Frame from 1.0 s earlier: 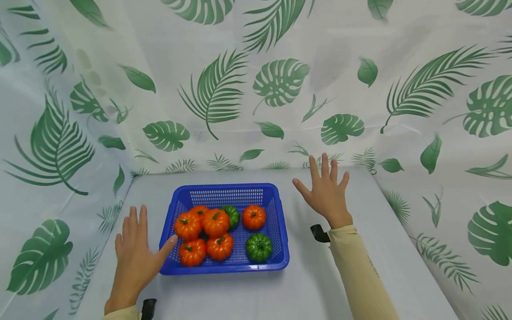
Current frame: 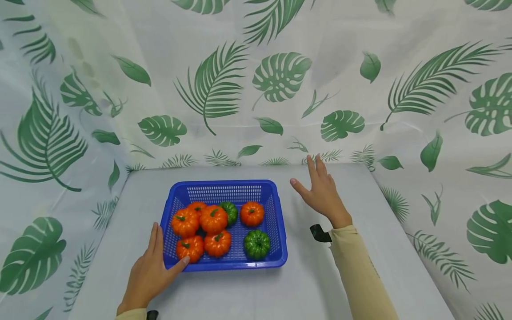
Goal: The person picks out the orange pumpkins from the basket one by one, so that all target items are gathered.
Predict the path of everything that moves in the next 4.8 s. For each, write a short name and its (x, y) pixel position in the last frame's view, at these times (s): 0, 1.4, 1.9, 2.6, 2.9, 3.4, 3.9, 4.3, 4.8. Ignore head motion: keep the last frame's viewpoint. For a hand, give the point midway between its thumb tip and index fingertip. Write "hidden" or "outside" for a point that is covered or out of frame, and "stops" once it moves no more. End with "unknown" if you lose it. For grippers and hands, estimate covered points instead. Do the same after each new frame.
right hand: (309, 169) (271, 191) (259, 197) (253, 200) (250, 204) (249, 211) (252, 216) stops

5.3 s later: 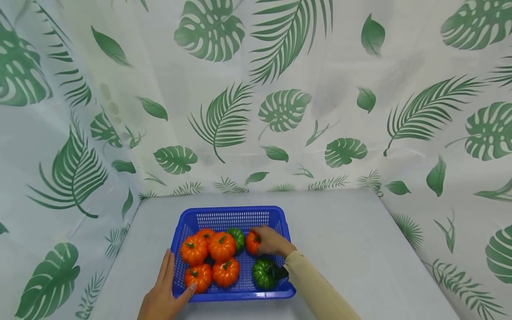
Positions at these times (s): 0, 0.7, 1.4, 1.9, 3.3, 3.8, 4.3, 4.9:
orange pumpkin: (256, 243) (258, 234) (260, 226) (267, 224) (304, 221) (308, 224) (306, 226) (301, 229)
right hand: (261, 241) (264, 232) (266, 224) (272, 221) (310, 218) (315, 221) (313, 224) (309, 227)

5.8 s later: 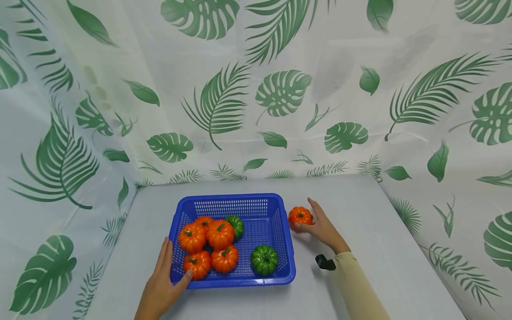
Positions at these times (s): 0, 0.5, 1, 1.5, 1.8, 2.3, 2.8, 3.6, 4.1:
right hand: (310, 210) (311, 201) (298, 195) (280, 198) (270, 203) (253, 213) (241, 220) (231, 222) (225, 227)

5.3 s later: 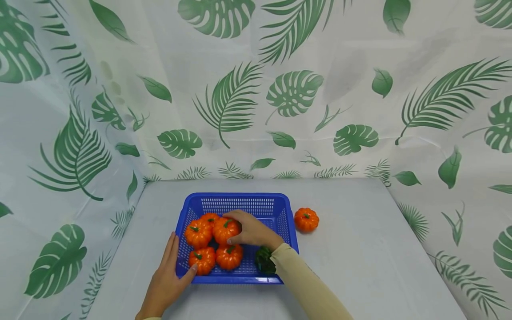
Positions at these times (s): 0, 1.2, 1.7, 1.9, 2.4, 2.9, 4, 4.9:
orange pumpkin: (226, 231) (241, 222) (251, 221) (256, 221) (267, 221) (281, 219) (311, 228) (312, 239)
right hand: (232, 228) (248, 218) (258, 218) (263, 218) (274, 217) (288, 215) (317, 225) (320, 237)

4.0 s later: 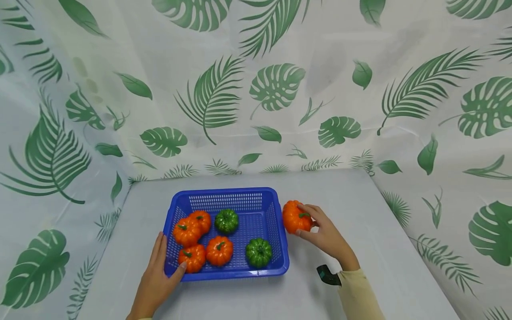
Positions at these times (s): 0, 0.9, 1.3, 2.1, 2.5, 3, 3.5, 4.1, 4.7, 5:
orange pumpkin: (298, 220) (300, 231) (300, 234) stops
right hand: (304, 217) (307, 229) (309, 232) (309, 234) (309, 233) (310, 232) (324, 224) (313, 209) (289, 206) (277, 207)

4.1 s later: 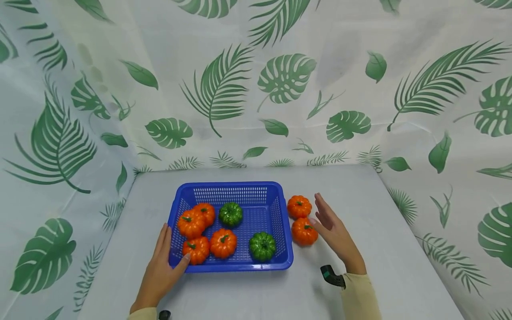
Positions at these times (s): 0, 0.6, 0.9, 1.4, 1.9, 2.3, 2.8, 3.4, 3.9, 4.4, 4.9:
right hand: (319, 205) (295, 201) (283, 203) (270, 203) (259, 205) (248, 208) (239, 209) (224, 214) (213, 216) (207, 219) (203, 222)

